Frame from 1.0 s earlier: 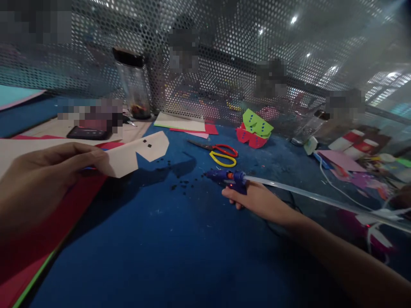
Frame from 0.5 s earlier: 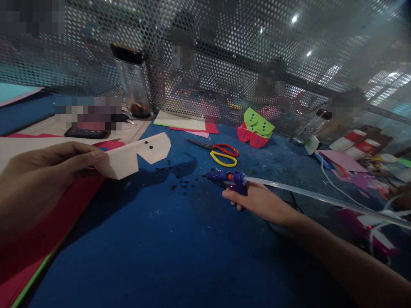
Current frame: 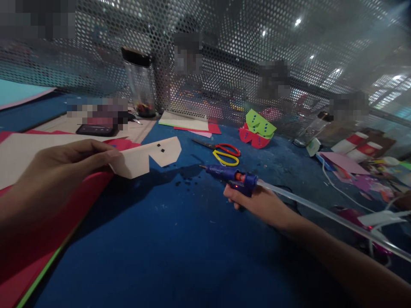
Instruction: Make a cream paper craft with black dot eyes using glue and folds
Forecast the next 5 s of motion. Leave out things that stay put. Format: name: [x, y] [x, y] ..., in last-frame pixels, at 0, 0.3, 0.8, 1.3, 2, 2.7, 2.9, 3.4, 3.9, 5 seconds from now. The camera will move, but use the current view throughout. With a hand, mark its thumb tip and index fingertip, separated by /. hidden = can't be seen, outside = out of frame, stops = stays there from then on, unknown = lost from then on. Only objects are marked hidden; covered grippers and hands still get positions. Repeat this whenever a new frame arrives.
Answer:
cream paper cutout with black dots: [146, 157] [155, 165] [160, 172] [161, 174] [161, 175] [165, 175] [172, 177] [185, 179] [186, 187] [188, 188]
blue hot glue gun with glue stick: [236, 178] [227, 195] [220, 201] [219, 202] [219, 203] [225, 192] [230, 192] [206, 217] [207, 218] [206, 214]
left hand: [120, 156]/[121, 159] [131, 163]/[131, 167] [137, 168]/[136, 177] [137, 168]/[136, 173] [136, 167]/[137, 176] [139, 170]/[139, 174] [148, 170]/[146, 174] [160, 179]/[160, 181] [162, 187]/[160, 189] [162, 189]/[162, 191]
right hand: [223, 190]/[226, 194] [216, 212]/[225, 207] [215, 213]/[218, 205] [221, 213]/[216, 204] [218, 213]/[215, 202] [215, 208]/[224, 202] [218, 211]/[225, 204] [203, 234]/[209, 223] [202, 232]/[206, 221] [200, 228]/[207, 217]

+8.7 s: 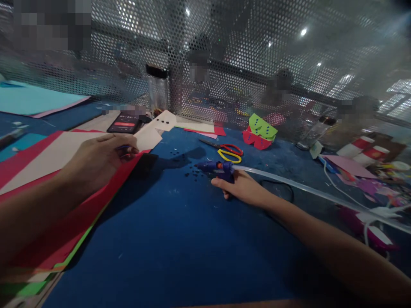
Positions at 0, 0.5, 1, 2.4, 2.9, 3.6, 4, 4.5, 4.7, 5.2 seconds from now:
cream paper cutout with black dots: [163, 136] [155, 130] [156, 130] [180, 152] [186, 159] stops
blue hot glue gun with glue stick: [218, 169] [214, 169] [213, 169] [215, 184] [206, 190] stops
right hand: [211, 181]/[213, 179] [207, 180]/[212, 183] [206, 180]/[212, 183] [205, 199]/[214, 195] [208, 203]/[207, 193] [207, 202]/[205, 194] [206, 203]/[205, 195] [206, 203]/[208, 196] stops

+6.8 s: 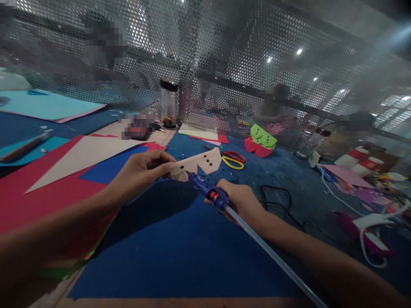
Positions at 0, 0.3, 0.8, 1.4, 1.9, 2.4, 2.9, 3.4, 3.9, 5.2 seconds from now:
cream paper cutout with black dots: [196, 163] [196, 163] [194, 161] [186, 150] [165, 133] [166, 134] [167, 135] [172, 140] [176, 144] [196, 163]
blue hot glue gun with glue stick: [211, 192] [211, 193] [214, 186] [226, 173] [227, 167] [218, 166] [217, 166] [218, 166] [227, 168] [217, 180]
left hand: [177, 165]/[176, 167] [177, 165]/[176, 167] [177, 163]/[176, 166] [171, 154]/[168, 158] [152, 141]/[147, 146] unknown
right hand: [213, 203]/[219, 198] [212, 204]/[218, 199] [207, 199]/[220, 197] [213, 186]/[217, 190] [217, 177]/[220, 181] [212, 176]/[216, 180] [212, 175]/[215, 180] [212, 175]/[217, 180] [216, 181]/[219, 182] [207, 196]/[212, 196]

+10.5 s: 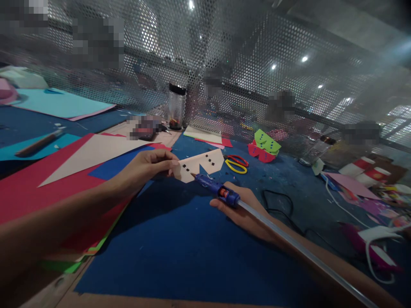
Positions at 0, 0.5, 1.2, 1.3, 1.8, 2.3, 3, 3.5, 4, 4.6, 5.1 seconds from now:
cream paper cutout with black dots: [198, 163] [198, 163] [199, 163] [198, 163] [197, 163] [189, 149] [180, 144] [180, 145] [182, 146] [192, 157] [200, 164]
blue hot glue gun with glue stick: [220, 190] [220, 190] [219, 190] [219, 190] [223, 186] [239, 174] [237, 185] [235, 187] [237, 186] [238, 186] [226, 192]
left hand: [182, 162]/[179, 168] [181, 162]/[179, 167] [181, 163]/[178, 166] [180, 162]/[178, 166] [180, 162]/[177, 167] [173, 154]/[170, 159] [164, 149]/[163, 153] [164, 151]/[162, 155] [167, 153]/[165, 155] [176, 158]/[173, 162] [181, 166]/[180, 168]
right hand: [212, 203]/[227, 205] [212, 204]/[229, 205] [211, 203]/[229, 205] [212, 203]/[229, 205] [213, 200]/[221, 202] [226, 187]/[231, 190] [231, 196]/[236, 202] [231, 197]/[240, 207] [230, 195]/[239, 206] [226, 196]/[231, 202] [217, 205]/[225, 206]

